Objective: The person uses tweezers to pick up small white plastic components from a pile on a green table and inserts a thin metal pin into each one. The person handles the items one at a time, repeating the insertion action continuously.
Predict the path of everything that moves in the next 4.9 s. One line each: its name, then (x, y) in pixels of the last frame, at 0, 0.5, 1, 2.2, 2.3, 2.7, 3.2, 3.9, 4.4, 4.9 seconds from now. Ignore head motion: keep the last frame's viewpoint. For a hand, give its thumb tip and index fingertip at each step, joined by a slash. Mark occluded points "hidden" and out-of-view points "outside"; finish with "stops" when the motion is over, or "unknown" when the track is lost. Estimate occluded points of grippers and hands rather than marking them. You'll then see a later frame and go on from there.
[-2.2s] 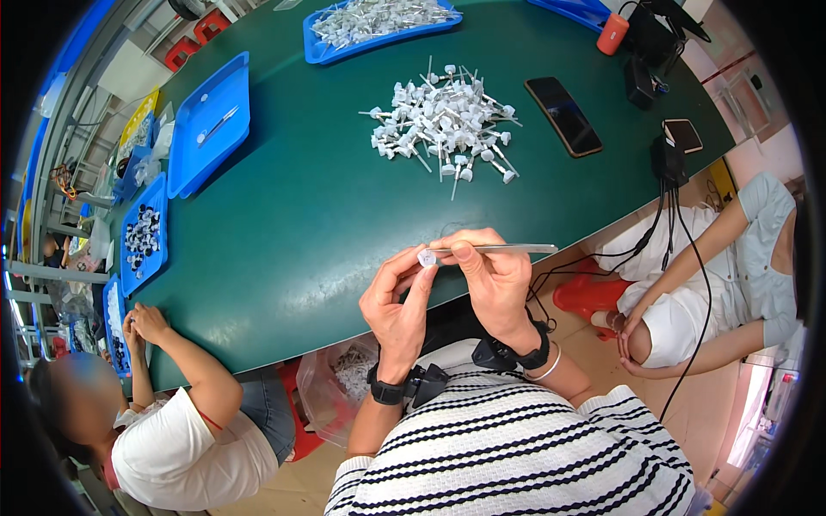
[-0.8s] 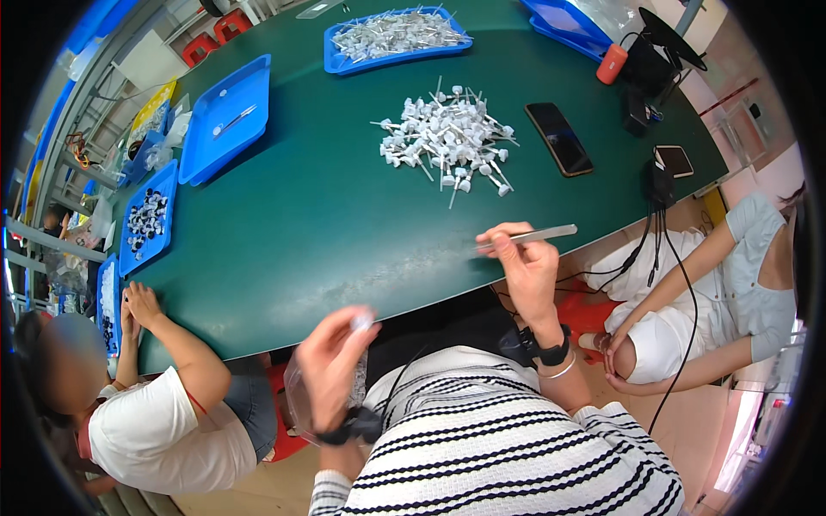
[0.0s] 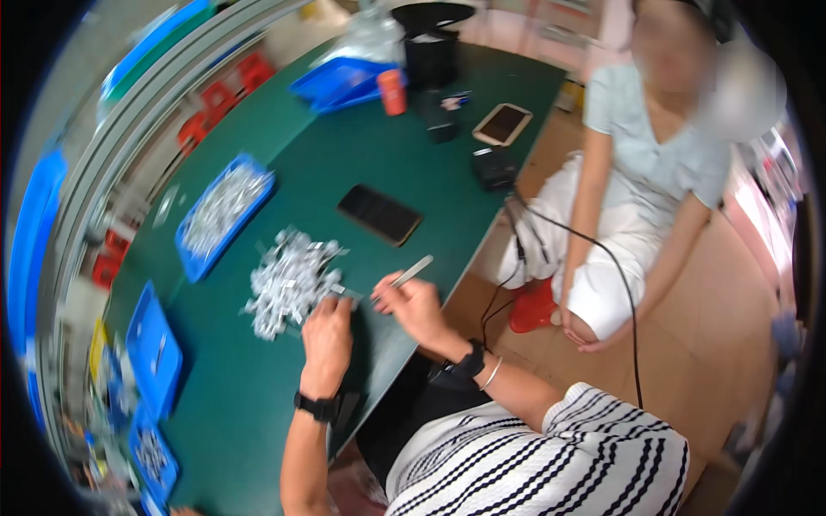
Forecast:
metal tweezers: (404, 276) (396, 277) (405, 292) (356, 385) (357, 385) (358, 382) (360, 380) (360, 380) (358, 385) (352, 387)
white plastic component with stem: hidden hidden (322, 399) (333, 407) stops
left hand: (343, 313)/(348, 302) (361, 310)/(355, 300) (323, 404)/(312, 398) (340, 411)/(326, 405) stops
right hand: (381, 286)/(378, 289) (376, 285)/(376, 287) (384, 296)/(376, 305) (331, 401)/(327, 396) (331, 401)/(327, 397) (332, 397)/(328, 396) (334, 397)/(331, 394) (333, 397)/(330, 397) (330, 402)/(330, 400) (326, 403)/(327, 399)

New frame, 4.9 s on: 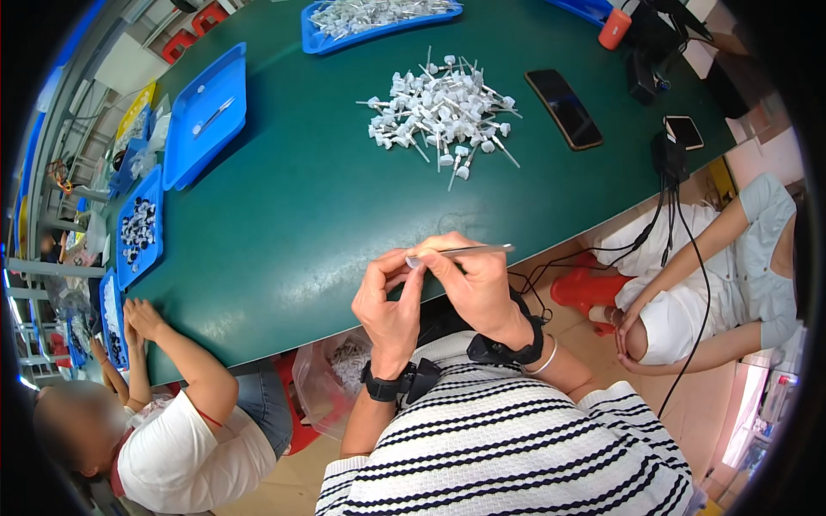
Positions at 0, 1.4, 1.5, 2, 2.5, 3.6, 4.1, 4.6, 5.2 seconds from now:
metal tweezers: (467, 252) (433, 242) (436, 239) (433, 234) (435, 235) (485, 239) (481, 242) (485, 237) (483, 230)
white plastic component with stem: (414, 261) (391, 258) (398, 257) (404, 256) (402, 255) (418, 254) stops
left hand: (421, 265)/(405, 257) (400, 263)/(388, 258) (405, 262)/(394, 258) (411, 262)/(399, 256) (411, 262)/(398, 247) (419, 264)/(408, 248) stops
right hand: (426, 254)/(423, 250) (411, 245)/(406, 245) (415, 244)/(410, 244) (414, 238)/(407, 241) (414, 238)/(406, 239) (444, 240)/(433, 235) (442, 241)/(433, 239) (450, 235)/(435, 235) (451, 230)/(436, 231)

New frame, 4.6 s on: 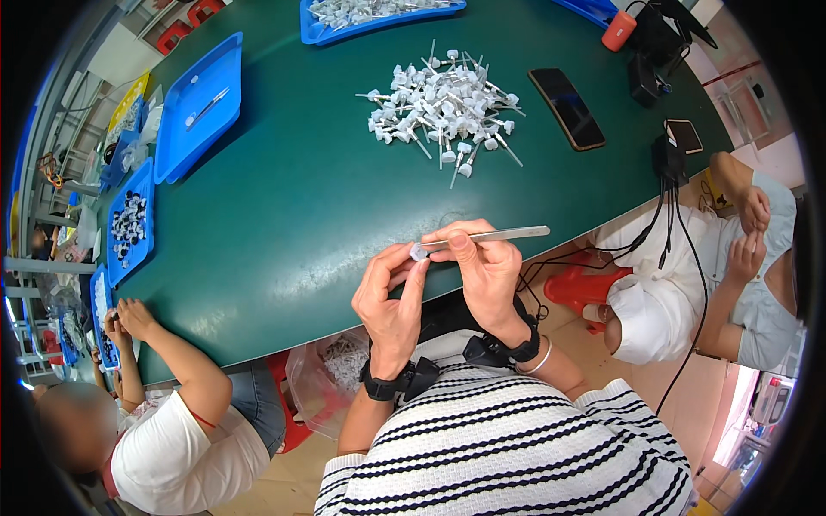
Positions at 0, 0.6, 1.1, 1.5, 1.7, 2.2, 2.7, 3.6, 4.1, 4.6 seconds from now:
left hand: (421, 261)/(411, 245) (423, 261)/(414, 245) (423, 260)/(414, 244) (424, 259)/(415, 244) (425, 259)/(415, 244) (423, 260)/(414, 241) (424, 256)/(413, 239) (426, 257)/(417, 240) (423, 259)/(415, 245) (391, 247)/(389, 248)
right hand: (454, 233)/(437, 233) (455, 228)/(438, 228) (456, 226)/(440, 228) (454, 228)/(441, 230) (450, 227)/(439, 231) (445, 229)/(438, 234) (449, 224)/(437, 226) (462, 227)/(443, 227) (446, 233)/(435, 240) (404, 250)/(405, 247)

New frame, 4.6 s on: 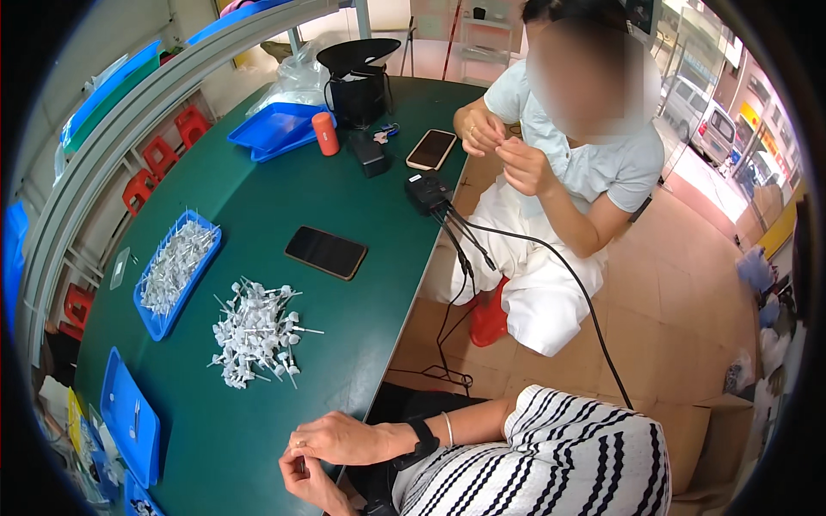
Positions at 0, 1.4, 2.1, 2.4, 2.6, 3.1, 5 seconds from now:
metal tweezers: hidden (336, 417) (331, 414) (337, 391) (348, 354) (354, 353) (334, 411)
white plastic component with stem: hidden (310, 457) (312, 442) (329, 496) hidden hidden hidden
left hand: (302, 447)/(302, 449) (307, 456)/(302, 450) (315, 451)/(306, 438) (328, 501)/(317, 489) outside (257, 364)/(254, 383) (322, 445)/(310, 436)
right hand: (297, 450)/(300, 446) (318, 436)/(313, 433) (312, 429)/(305, 429) (316, 404)/(312, 402) (328, 363)/(324, 364) (331, 366)/(328, 365) (312, 429)/(308, 428)

